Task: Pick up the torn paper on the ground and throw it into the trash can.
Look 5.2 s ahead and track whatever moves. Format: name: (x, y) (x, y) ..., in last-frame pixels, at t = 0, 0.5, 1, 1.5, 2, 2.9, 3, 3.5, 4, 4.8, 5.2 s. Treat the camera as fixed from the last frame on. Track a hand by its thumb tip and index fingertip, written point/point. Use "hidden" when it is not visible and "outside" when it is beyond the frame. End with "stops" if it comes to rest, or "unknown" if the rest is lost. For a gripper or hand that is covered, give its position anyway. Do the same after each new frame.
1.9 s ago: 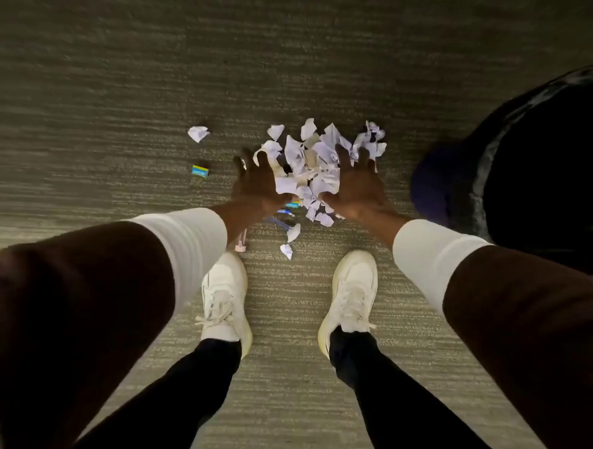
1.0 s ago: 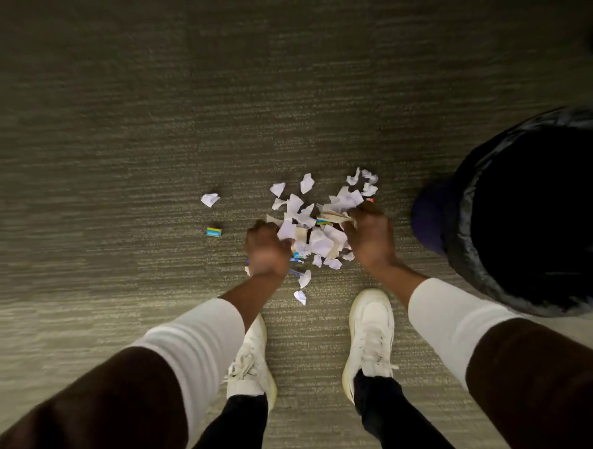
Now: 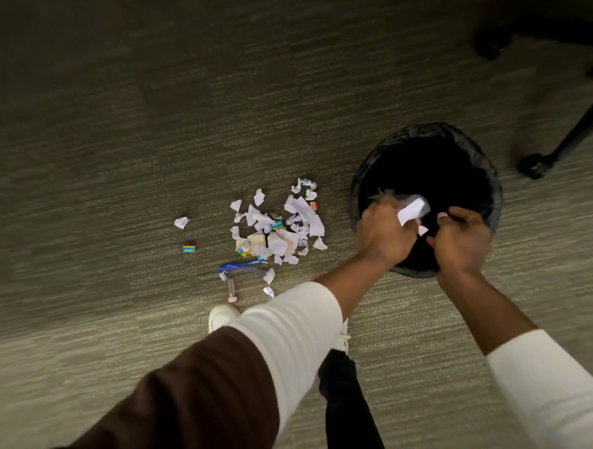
torn white paper scraps: (278, 227) (278, 227) (273, 228) (276, 243) (285, 243) (419, 208) (423, 206) (272, 229) (272, 229) (275, 220) (272, 238)
left hand: (414, 220)/(398, 206) (284, 240)/(277, 237) (272, 248)/(241, 224) (250, 248)/(255, 239) (253, 251)/(250, 247) (397, 217)/(388, 205) (406, 216)/(394, 199) (372, 225)/(374, 218) (259, 259)/(251, 257) (260, 224)/(253, 202) (248, 235)/(254, 228)
right hand: (440, 213)/(445, 210) (314, 237)/(310, 231) (276, 249)/(294, 210) (281, 250)/(279, 231) (292, 253)/(291, 241) (412, 224)/(427, 213) (422, 225)/(434, 208) (402, 244)/(397, 236) (289, 270)/(304, 250) (274, 227)/(285, 191) (280, 226)/(280, 223)

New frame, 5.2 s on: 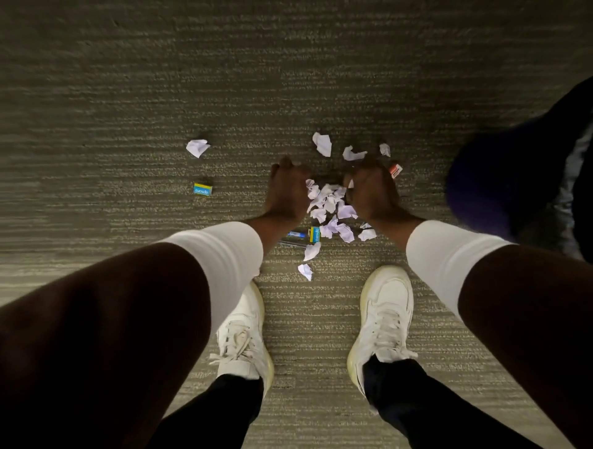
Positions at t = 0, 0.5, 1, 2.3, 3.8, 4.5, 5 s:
torn white paper scraps: (329, 199) (376, 211) outside (337, 212) (539, 279) outside (320, 233)
left hand: (298, 186)/(307, 178) (350, 208)/(346, 196) (576, 222)/(572, 208) (321, 241)/(292, 185) (458, 246)/(467, 246) outside (344, 310)/(321, 283)
right hand: (349, 182)/(348, 178) (412, 234)/(403, 223) outside (361, 260)/(393, 202) (501, 272)/(509, 259) outside (374, 301)/(360, 233)

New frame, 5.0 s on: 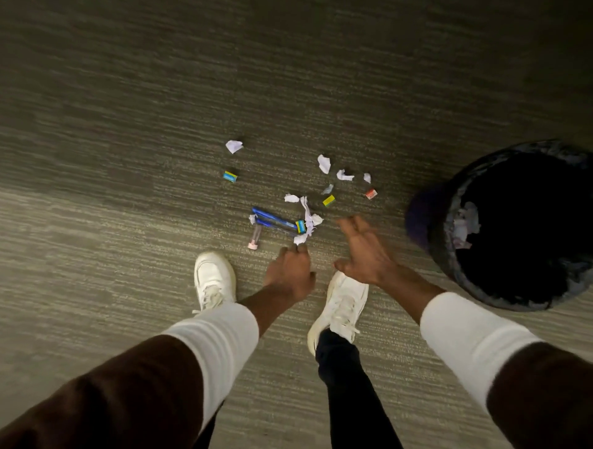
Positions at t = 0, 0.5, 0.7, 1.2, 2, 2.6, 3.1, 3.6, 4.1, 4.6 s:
torn white paper scraps: (309, 215) (301, 204) (304, 216) (327, 230) (482, 239) (469, 218) stops
small blue and yellow wrapper: (301, 226) (301, 226) (299, 227) (313, 228) (491, 223) hidden hidden hidden hidden hidden
small blue and yellow wrapper: (329, 200) (329, 200) (329, 200) (329, 200) (329, 200) (329, 200) (329, 200) (342, 203) (373, 192) (370, 189)
left hand: (314, 272)/(302, 253) (296, 257)/(302, 227) (291, 253)/(300, 240) (288, 262)/(297, 254) (458, 231)/(456, 221) (443, 230)/(445, 212) (297, 219)/(282, 200) (294, 206)/(296, 194) (323, 170)/(325, 161) (320, 172)/(329, 163)
right hand: (334, 265)/(334, 221) (311, 230)/(289, 197) (290, 227)/(283, 213) (321, 231)/(314, 220) (485, 236)/(504, 220) (475, 243)/(470, 234) (332, 231)/(365, 214) (334, 204)/(339, 196) (369, 197)/(371, 182) (368, 190)/(366, 188)

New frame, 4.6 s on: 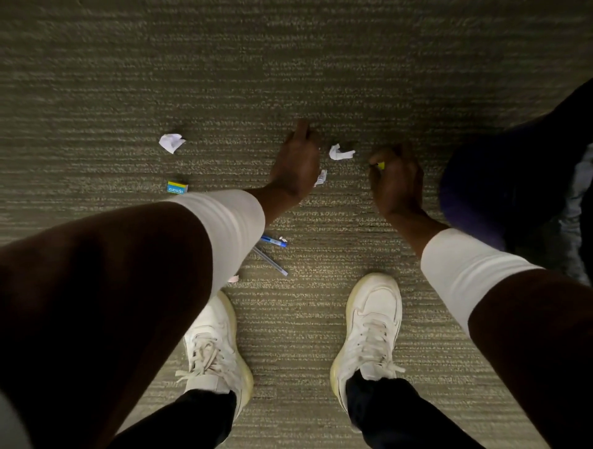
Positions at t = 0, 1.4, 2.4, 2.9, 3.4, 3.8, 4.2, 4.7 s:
small blue and yellow wrapper: (177, 188) (177, 188) (177, 188) (177, 188) (188, 208) (194, 211) (195, 217) (195, 256)
left hand: (304, 156)/(314, 140) outside (194, 196)/(170, 169) (179, 182)/(184, 138) (203, 210)/(179, 178) (181, 220)/(183, 195) (189, 228)/(188, 212) (189, 265)/(185, 252)
right hand: (379, 170)/(375, 166) outside (306, 200)/(314, 154) (326, 178)/(322, 166) (283, 220)/(274, 218) (219, 243)/(208, 232) (229, 242)/(221, 239) (288, 241)/(276, 236)

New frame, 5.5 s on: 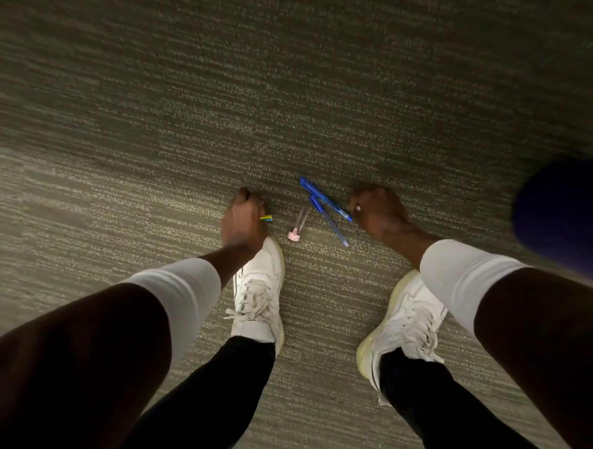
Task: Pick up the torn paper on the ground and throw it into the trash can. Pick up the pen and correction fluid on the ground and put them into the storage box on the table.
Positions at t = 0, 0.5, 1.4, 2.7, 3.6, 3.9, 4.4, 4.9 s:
blue pens: (327, 207) (327, 207) (327, 207) (327, 207) (327, 207) (327, 207) (327, 207) (315, 194)
small blue and yellow wrapper: (266, 218) (261, 214) (269, 219) outside hidden hidden hidden hidden
left hand: (257, 223)/(257, 211) (256, 217)/(257, 212) (263, 221)/(262, 219) outside (525, 297)/(505, 283) (352, 269)/(336, 252) (303, 229)/(292, 224) (302, 226)/(291, 221)
right hand: (361, 206)/(355, 204) (382, 233)/(381, 232) (380, 254)/(381, 254) outside outside (464, 262)/(455, 259) (338, 222)/(336, 214) (326, 213)/(328, 196)

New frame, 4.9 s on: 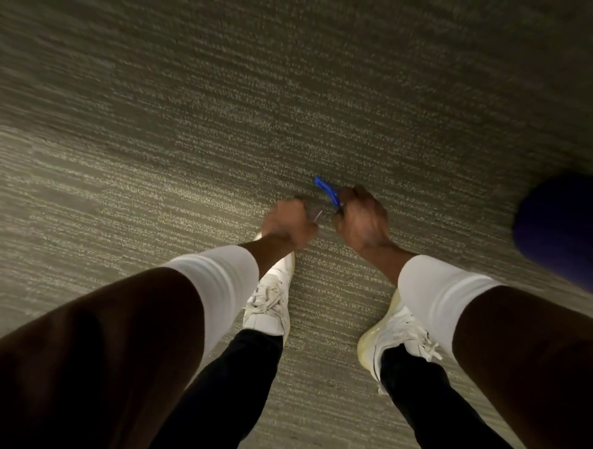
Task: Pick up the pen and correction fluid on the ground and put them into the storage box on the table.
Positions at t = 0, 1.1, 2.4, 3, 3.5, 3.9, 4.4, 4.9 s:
blue pens: (333, 196) (373, 244) hidden hidden hidden hidden hidden hidden
correction fluid bottle with pink cap: (315, 217) (300, 245) hidden hidden hidden hidden hidden hidden
left hand: (316, 225)/(305, 220) (303, 246)/(299, 231) unknown
right hand: (340, 214)/(343, 197) (385, 255)/(382, 253) unknown

